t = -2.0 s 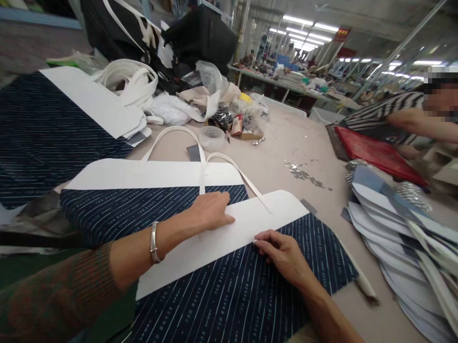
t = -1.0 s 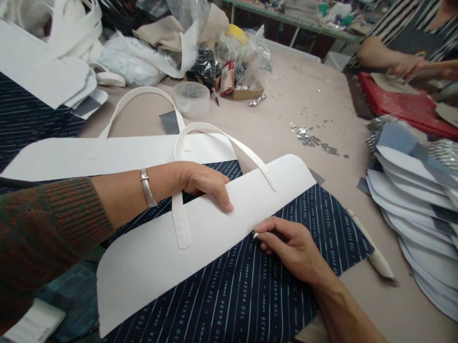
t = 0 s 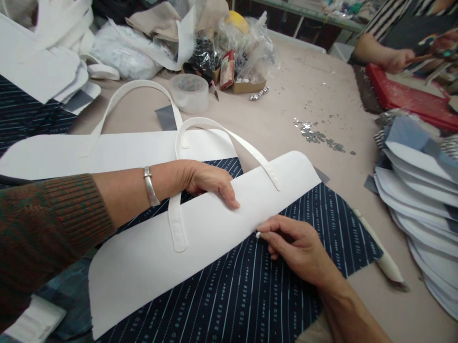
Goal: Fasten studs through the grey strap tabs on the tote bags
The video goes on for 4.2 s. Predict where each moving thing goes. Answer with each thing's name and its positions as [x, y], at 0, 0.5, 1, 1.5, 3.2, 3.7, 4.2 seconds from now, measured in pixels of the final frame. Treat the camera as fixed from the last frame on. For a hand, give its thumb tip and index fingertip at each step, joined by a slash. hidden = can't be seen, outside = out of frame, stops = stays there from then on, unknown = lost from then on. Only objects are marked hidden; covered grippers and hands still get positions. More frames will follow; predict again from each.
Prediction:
navy and white tote bag panel: [235, 252] [235, 253] [234, 250] [232, 248] hidden hidden [245, 210]
small silver stud: [258, 234] [254, 239] [249, 235] [246, 232] hidden hidden hidden
small flat metal washer: hidden hidden hidden hidden [343, 160] [331, 162] [315, 164]
right hand: [263, 233]/[257, 236] [261, 237]/[254, 238] [257, 235]/[252, 237] [252, 231]/[256, 237] [355, 161]/[349, 160] [334, 163]/[340, 165] [318, 168]/[307, 171]

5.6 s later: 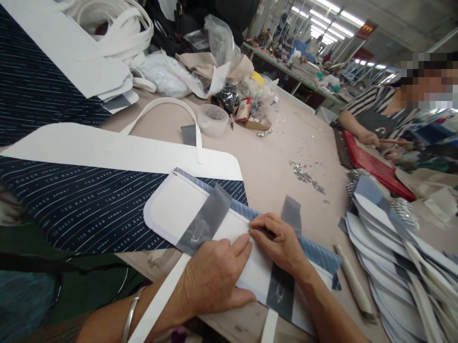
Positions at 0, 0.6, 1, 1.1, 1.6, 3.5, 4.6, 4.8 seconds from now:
navy and white tote bag panel: [240, 238] [238, 237] [236, 236] [237, 235] [239, 233] [245, 246] stops
white-wrapped hand tool: [354, 281] [354, 281] [354, 281] [354, 281] [354, 281] [354, 281] [318, 252] [287, 239]
left hand: [250, 298]/[250, 249] [251, 298]/[251, 249] [249, 298]/[251, 248] [249, 298]/[252, 244] [252, 297]/[253, 239] [223, 272]/[239, 265] [237, 244]/[250, 236] [237, 245]/[250, 236]
right hand: [254, 231]/[250, 230] [254, 229]/[249, 231] [254, 229]/[247, 229] [254, 229]/[248, 229] [255, 228]/[248, 227] [258, 226]/[249, 227] [361, 248]/[359, 248] [315, 227]/[315, 230]

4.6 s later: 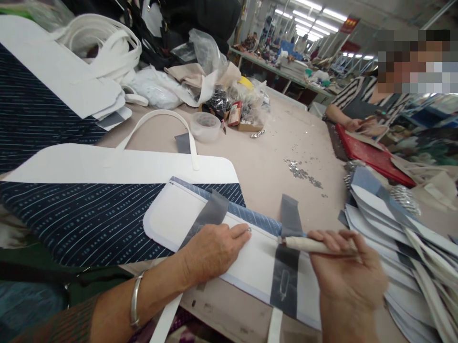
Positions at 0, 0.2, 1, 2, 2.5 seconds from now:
navy and white tote bag panel: [242, 243] [242, 245] [239, 244] [238, 245] [239, 257]
white-wrapped hand tool: [315, 246] [287, 237] [272, 230] [243, 206] [230, 195]
left hand: [236, 246]/[249, 237] [236, 246]/[249, 236] [237, 247]/[249, 237] [236, 247]/[243, 240] [236, 250]/[241, 243]
right hand: [355, 238]/[354, 238] [312, 222]/[311, 225] [311, 212]/[302, 216] unknown

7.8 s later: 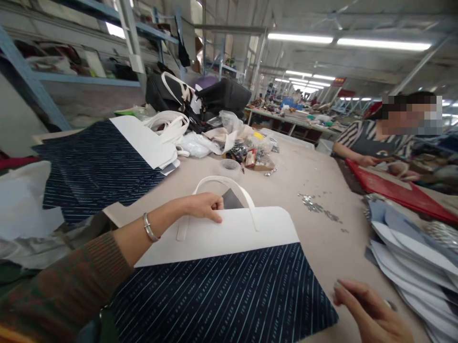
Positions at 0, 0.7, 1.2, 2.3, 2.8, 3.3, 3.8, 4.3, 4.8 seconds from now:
navy and white tote bag panel: [222, 267] [260, 300] [250, 288] [252, 302] [253, 304] [255, 292] [255, 266] [250, 271] [250, 272]
white-wrapped hand tool: [389, 305] [376, 312] stops
small silver stud: hidden [267, 291] [261, 288] [261, 288] [261, 288] [263, 273] hidden hidden hidden
left hand: [220, 223]/[218, 214] [259, 252]/[259, 248] [261, 267]/[266, 274] [265, 273]/[264, 270] [265, 269]/[262, 271] [263, 251]/[264, 255] [262, 289]/[266, 275] outside [218, 310]/[234, 299]
right hand: [338, 291]/[338, 289] [269, 300]/[266, 299] [268, 298]/[264, 297] [266, 291]/[277, 306] [265, 290]/[276, 305] [293, 297]/[295, 300] [376, 311]/[371, 306] [267, 253]/[264, 255] [264, 253]/[265, 253]

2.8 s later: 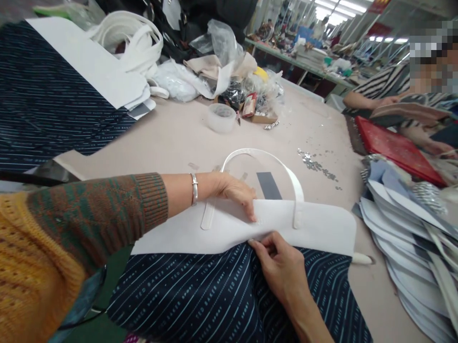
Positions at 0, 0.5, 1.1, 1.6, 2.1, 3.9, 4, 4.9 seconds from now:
navy and white tote bag panel: [240, 257] [243, 247] [242, 218] [238, 224] [239, 226] hidden [236, 212] [234, 221]
small silver stud: [250, 240] [254, 227] hidden hidden hidden hidden hidden hidden
small flat metal washer: hidden hidden hidden hidden hidden [342, 183] [339, 180] [248, 200]
left hand: [256, 223]/[252, 224] [255, 206]/[257, 209] [251, 239]/[255, 227] [252, 293]/[258, 281] [199, 264]/[219, 252] unknown
right hand: [254, 239]/[263, 251] [281, 246]/[282, 247] [353, 253]/[347, 249] [259, 207]/[255, 209] [255, 207]/[256, 207] [339, 180]/[341, 180] [337, 175]/[334, 181] [253, 202]/[248, 204]

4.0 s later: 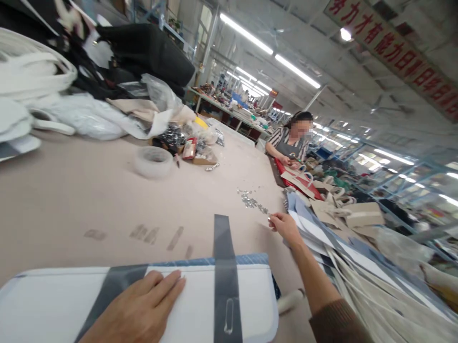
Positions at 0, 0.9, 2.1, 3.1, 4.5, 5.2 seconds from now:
navy and white tote bag panel: [161, 300] [154, 322] [156, 320] [155, 320] [160, 320] [161, 317]
white-wrapped hand tool: [288, 303] [288, 303] [288, 303] [222, 269] hidden [136, 274]
small flat metal washer: [269, 218] [182, 271] [185, 278] [185, 278] hidden hidden
left hand: [158, 307]/[182, 293] [165, 316]/[173, 304] [166, 313]/[183, 291] [166, 311]/[180, 295] [169, 311]/[177, 305] [167, 311]/[176, 299]
right hand: [267, 215]/[267, 220] [186, 275]/[181, 278] [257, 254]/[254, 248] [248, 235]/[247, 244] unknown

